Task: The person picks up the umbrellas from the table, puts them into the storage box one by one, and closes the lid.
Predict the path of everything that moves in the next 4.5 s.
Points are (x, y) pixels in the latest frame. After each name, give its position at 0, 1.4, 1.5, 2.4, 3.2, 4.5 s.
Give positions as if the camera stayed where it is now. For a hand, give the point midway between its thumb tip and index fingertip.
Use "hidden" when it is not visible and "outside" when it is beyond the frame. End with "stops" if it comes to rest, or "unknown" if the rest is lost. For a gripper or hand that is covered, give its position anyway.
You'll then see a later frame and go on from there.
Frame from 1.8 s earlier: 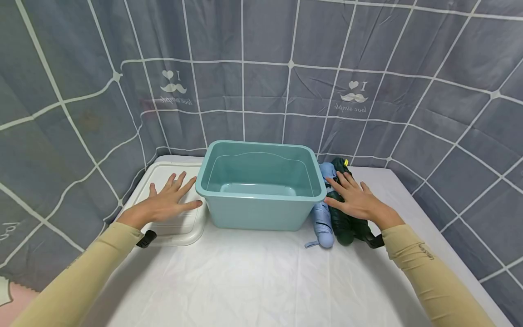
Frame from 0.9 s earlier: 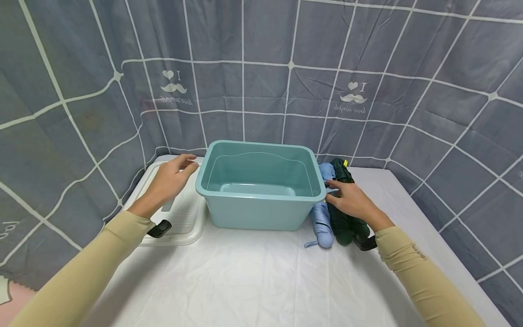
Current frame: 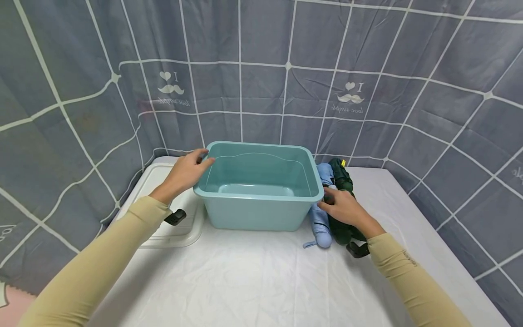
light blue folded umbrella: (320, 224) (319, 227) (318, 227) (316, 228) (313, 225) (333, 186)
right hand: (316, 196) (308, 206) (307, 206) (307, 210) (307, 209) (332, 172)

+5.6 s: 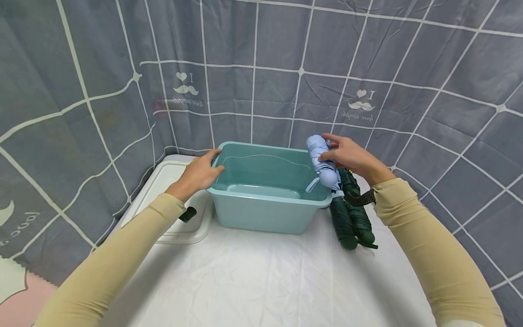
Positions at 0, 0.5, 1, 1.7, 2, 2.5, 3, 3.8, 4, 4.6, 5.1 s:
light blue folded umbrella: (322, 161) (303, 162) (280, 167) (263, 175) (256, 180) (250, 183) (243, 185) (231, 186) (237, 187) stops
right hand: (318, 146) (296, 147) (274, 155) (254, 165) (247, 171) (240, 178) (236, 183) (227, 178) (226, 173) (235, 170) (253, 170)

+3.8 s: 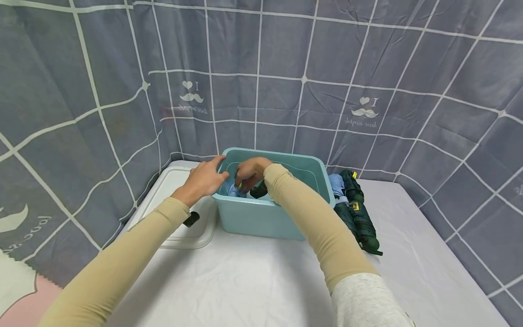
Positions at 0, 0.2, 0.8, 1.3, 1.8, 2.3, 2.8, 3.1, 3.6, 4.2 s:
right hand: (231, 183) (230, 179) (239, 176) (256, 176) (287, 163) (312, 162) (335, 171) (346, 178) (352, 193) (350, 203)

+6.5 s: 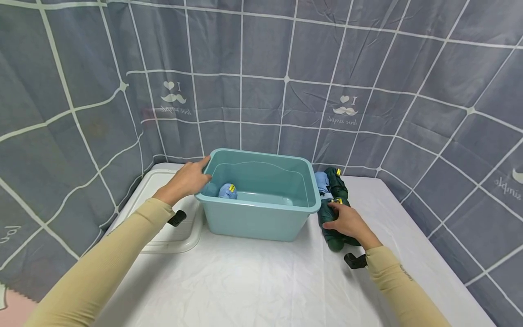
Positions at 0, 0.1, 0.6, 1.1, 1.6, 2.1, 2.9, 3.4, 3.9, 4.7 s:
dark green folded umbrella: (328, 224) (328, 225) (328, 224) (326, 223) (326, 223) (330, 216) (337, 193) (330, 174) (313, 167) (283, 167)
right hand: (324, 215) (323, 215) (323, 213) (323, 213) (325, 213) (328, 207) (336, 181) (328, 163) (309, 154) (278, 156)

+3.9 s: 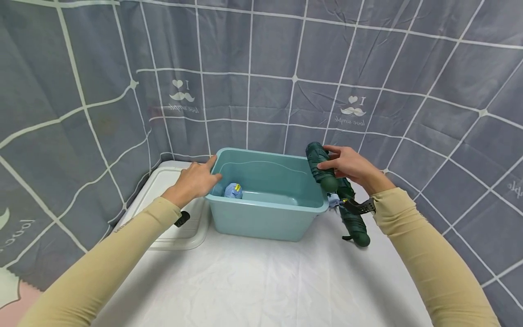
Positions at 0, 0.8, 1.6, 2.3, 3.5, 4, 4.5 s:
dark green folded umbrella: (321, 167) (291, 167) (269, 175) (259, 181) (249, 192) stops
right hand: (317, 154) (286, 156) (261, 168) (250, 177) (239, 190) (241, 188) (248, 180)

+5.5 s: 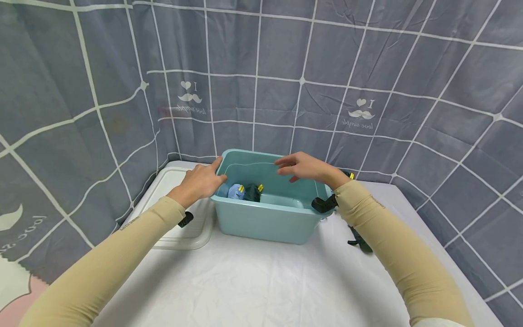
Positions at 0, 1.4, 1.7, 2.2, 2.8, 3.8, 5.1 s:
right hand: (273, 168) (325, 172) (336, 177) (350, 183) (362, 195) (364, 207) (354, 215)

